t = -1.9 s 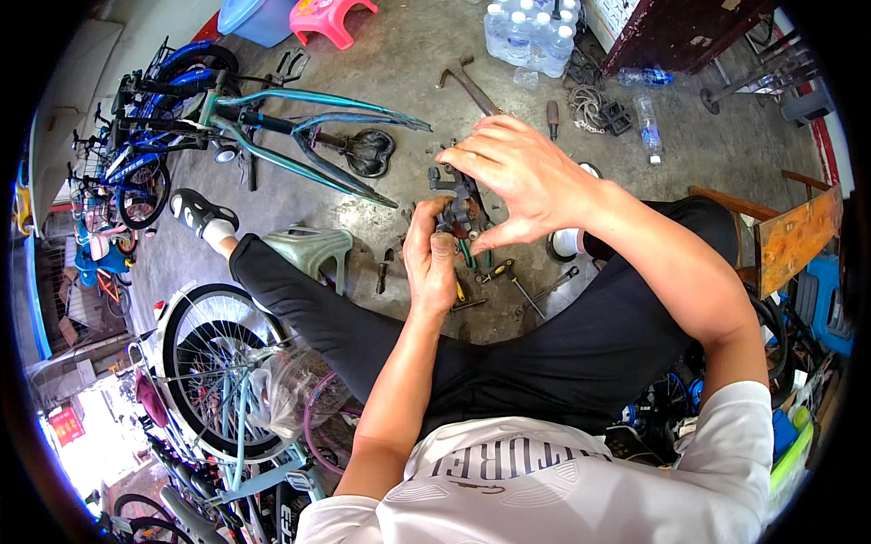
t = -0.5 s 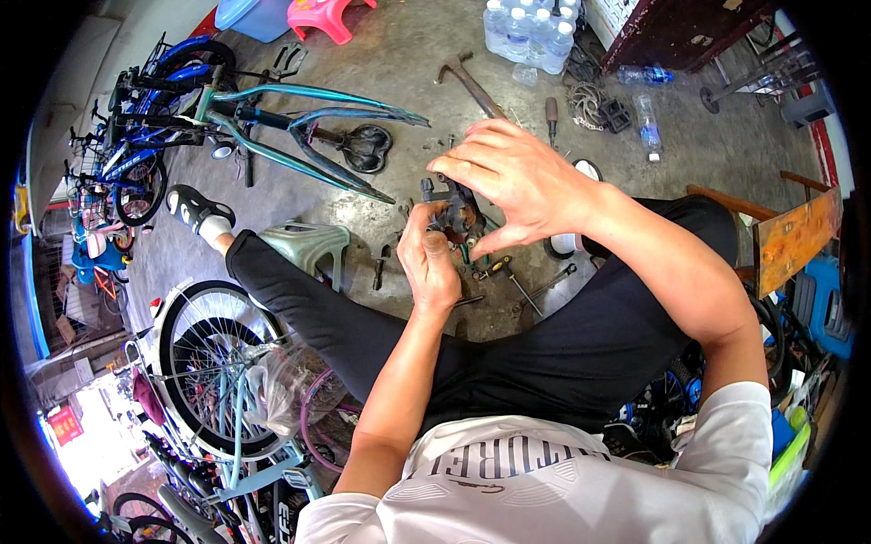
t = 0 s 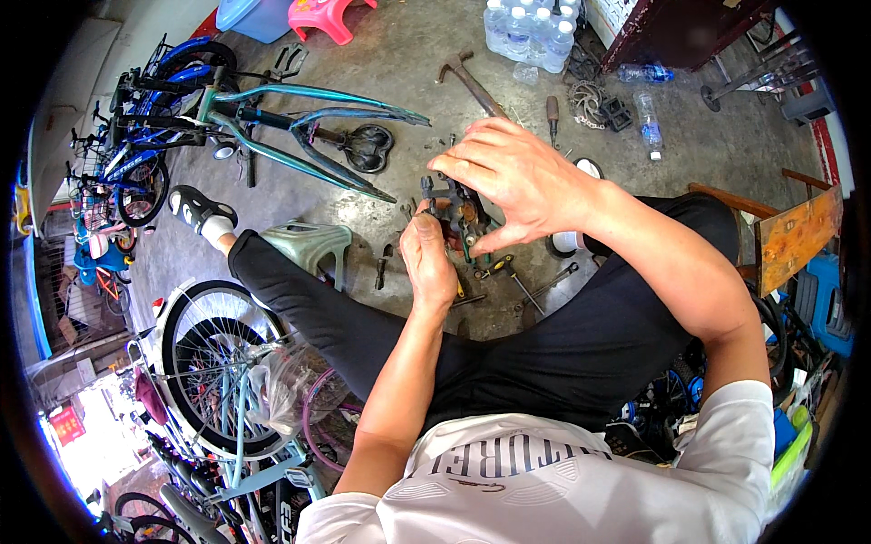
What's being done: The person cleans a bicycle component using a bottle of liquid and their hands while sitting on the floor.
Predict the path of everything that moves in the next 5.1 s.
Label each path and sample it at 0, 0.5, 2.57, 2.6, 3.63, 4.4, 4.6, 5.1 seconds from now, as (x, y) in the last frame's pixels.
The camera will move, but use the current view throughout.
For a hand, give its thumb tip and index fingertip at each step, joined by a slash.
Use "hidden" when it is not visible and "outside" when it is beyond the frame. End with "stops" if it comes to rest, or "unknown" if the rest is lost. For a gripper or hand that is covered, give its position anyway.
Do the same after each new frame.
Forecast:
black bicycle brake caliper: (450, 208) (471, 182) hidden hidden hidden outside outside outside
small yellow oil bottle: hidden hidden hidden hidden hidden hidden outside (417, 189)
left hand: (414, 214)/(450, 201) (454, 234)/(449, 200) unknown
right hand: (480, 245)/(437, 164) (491, 211)/(446, 135) (480, 94)/(514, 62) (481, 91)/(515, 58) (416, 17)/outside outside outside (481, 10)/outside

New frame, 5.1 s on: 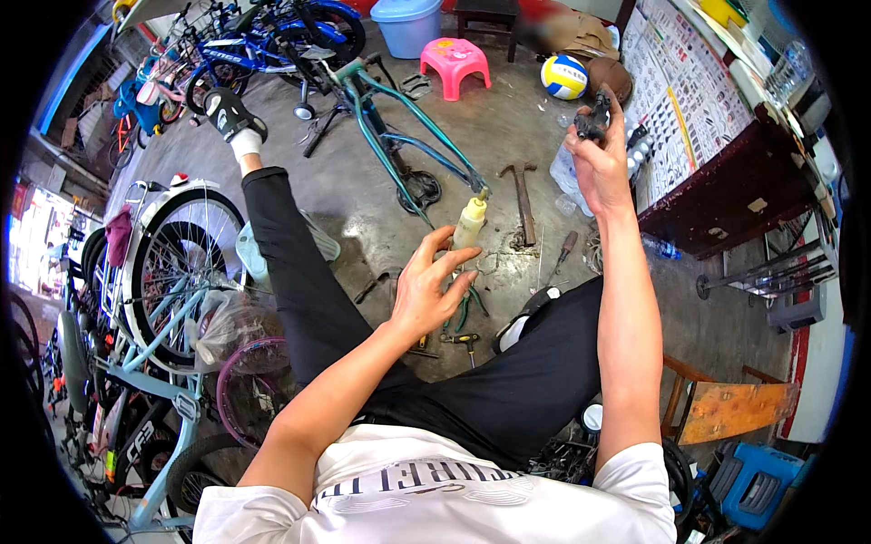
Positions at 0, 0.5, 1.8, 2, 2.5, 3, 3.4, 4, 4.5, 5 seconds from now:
black bicycle brake caliper: (593, 122) (542, 134) (558, 228) (556, 228) (531, 234) (519, 240) stops
small yellow oil bottle: (470, 224) (455, 222) (482, 249) (479, 250) (474, 261) (467, 267) (467, 267) (464, 272) stops
left hand: (469, 275)/(474, 250) (460, 265)/(465, 250) (461, 284)/(453, 266) (469, 282)/(450, 252) (450, 263)/(472, 261) (445, 259)/(471, 264) (448, 258)/(471, 260) (449, 261)/(472, 268) (450, 258)/(476, 264) (453, 260)/(476, 260)
right hand: (569, 142)/(598, 87) (518, 148)/(541, 102) (523, 228)/(558, 202) (524, 228)/(558, 201) (502, 239)/(532, 204) (491, 246)/(517, 208) stops

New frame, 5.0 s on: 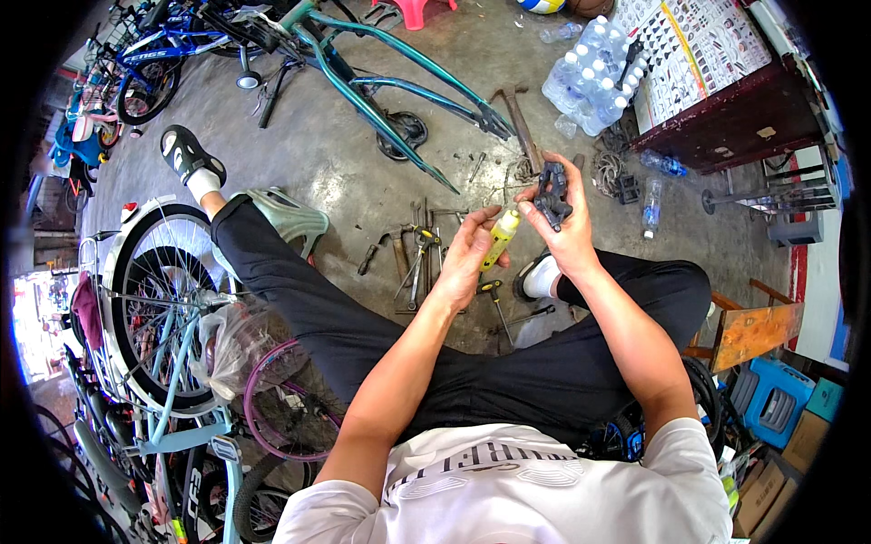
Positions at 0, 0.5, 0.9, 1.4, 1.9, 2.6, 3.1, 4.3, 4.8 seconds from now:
black bicycle brake caliper: (551, 194) (554, 188) (568, 191) (535, 201) (567, 154) (588, 150) (586, 146) (593, 143) (585, 149)
small yellow oil bottle: (499, 238) (486, 248) (485, 248) (477, 267) (499, 255) (510, 191) (508, 188) (521, 197) (517, 189)
left hand: (479, 221)/(500, 212) (479, 223)/(506, 220) (497, 248)/(501, 241) (489, 266)/(490, 262) (510, 261)/(508, 238) (523, 209)/(506, 169) (516, 204)/(504, 168) (532, 215)/(516, 177) (524, 207)/(511, 169)
right hand: (520, 206)/(545, 155) (523, 197)/(550, 151) (558, 199)/(579, 174) (527, 209)/(545, 186) (544, 164)/(570, 139) (552, 190)/(602, 107) (548, 183)/(596, 107) (607, 158)/(599, 108) (583, 177)/(605, 103)

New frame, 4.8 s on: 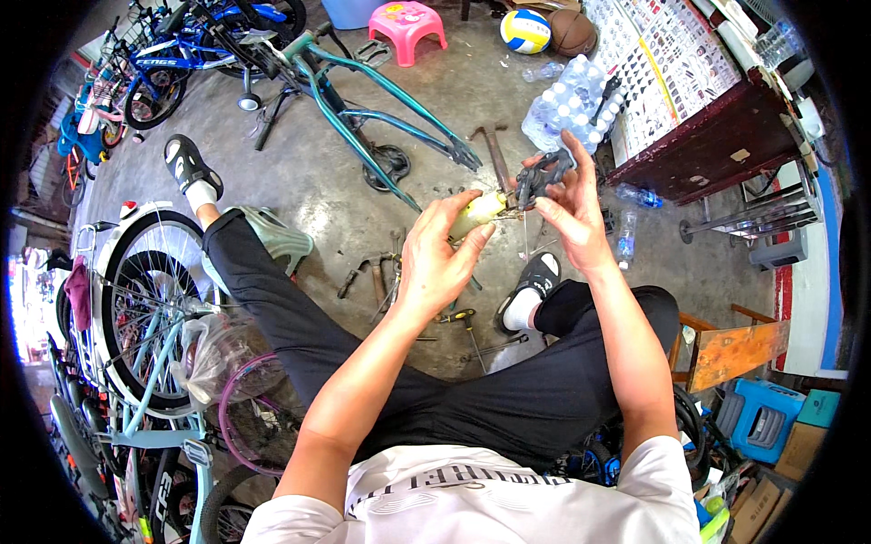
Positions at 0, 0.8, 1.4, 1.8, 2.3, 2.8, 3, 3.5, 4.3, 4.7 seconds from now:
black bicycle brake caliper: (543, 175) (549, 189) (562, 183) (555, 183) (548, 193) (556, 188) (556, 189) (556, 189) (548, 186) (548, 185)
small yellow oil bottle: (479, 212) (494, 201) (493, 190) (490, 192) (487, 189) (503, 195) (510, 196) (511, 200) (522, 188) (531, 176)
left hand: (485, 229)/(474, 194) (494, 218)/(488, 179) (500, 208)/(491, 171) (499, 209)/(487, 172) (485, 207)/(482, 164) (499, 215)/(497, 170) (507, 216)/(503, 172) (510, 221)/(502, 178) (519, 211)/(500, 174) (520, 193)/(498, 172)
right hand: (540, 200)/(564, 133) (527, 195)/(563, 140) (549, 178)/(548, 160) (548, 208)/(558, 141) (498, 225)/(561, 151) (505, 210)/(575, 150) (505, 210)/(573, 153) (516, 205)/(578, 152) (503, 208)/(565, 152) (498, 205)/(565, 149)

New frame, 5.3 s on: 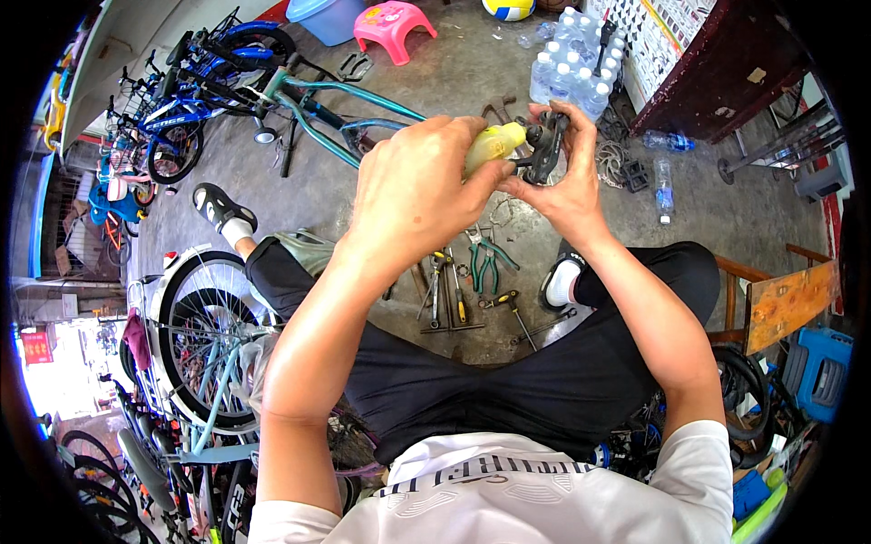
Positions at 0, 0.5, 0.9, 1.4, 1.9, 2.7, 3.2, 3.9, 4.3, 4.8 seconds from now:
small yellow oil bottle: (494, 144) (497, 151) (497, 160) (496, 153) (495, 157) (467, 154) (474, 121) (467, 120) (462, 132) (490, 154)
left hand: (497, 166)/(475, 128) (501, 174)/(478, 135) (500, 182)/(478, 146) (499, 174)/(475, 140) (497, 181)/(472, 148) (480, 172)/(455, 137) (517, 140)/(501, 105) (518, 135)/(492, 105) (511, 146)/(484, 123) (524, 178)/(490, 124)
right hand: (493, 183)/(553, 102) (495, 179)/(550, 106) (494, 183)/(550, 105) (497, 182)/(548, 103) (501, 182)/(541, 108) (492, 190)/(544, 103) (610, 173)/(526, 105) (624, 163)/(528, 116) (569, 182)/(532, 109) (546, 198)/(543, 99)

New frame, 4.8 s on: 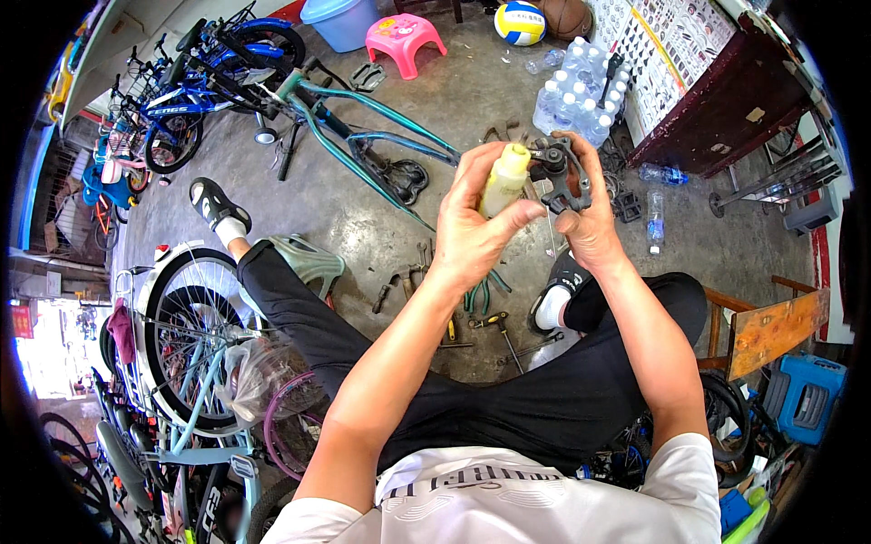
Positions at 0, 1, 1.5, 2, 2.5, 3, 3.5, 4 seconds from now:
black bicycle brake caliper: (559, 174) (587, 147) (600, 155) (578, 174) (554, 191) (556, 179) (567, 172) (562, 179)
small yellow oil bottle: (505, 181) (441, 242) (446, 238) (447, 225) (447, 225) (447, 225) (447, 225) hidden
left hand: (536, 207)/(507, 152) (451, 244)/(441, 235) (456, 244)/(437, 233) (537, 270)/(500, 210) (555, 240)/(514, 157) (520, 170)/(512, 152) (570, 216)/(533, 138) (550, 226)/(531, 146)
right hand: (558, 228)/(558, 132) (608, 173)/(599, 128) (614, 172)/(608, 138) (565, 209)/(588, 143) (569, 241)/(551, 151) (604, 178)/(549, 157) (590, 207)/(569, 134) (568, 231)/(563, 129)

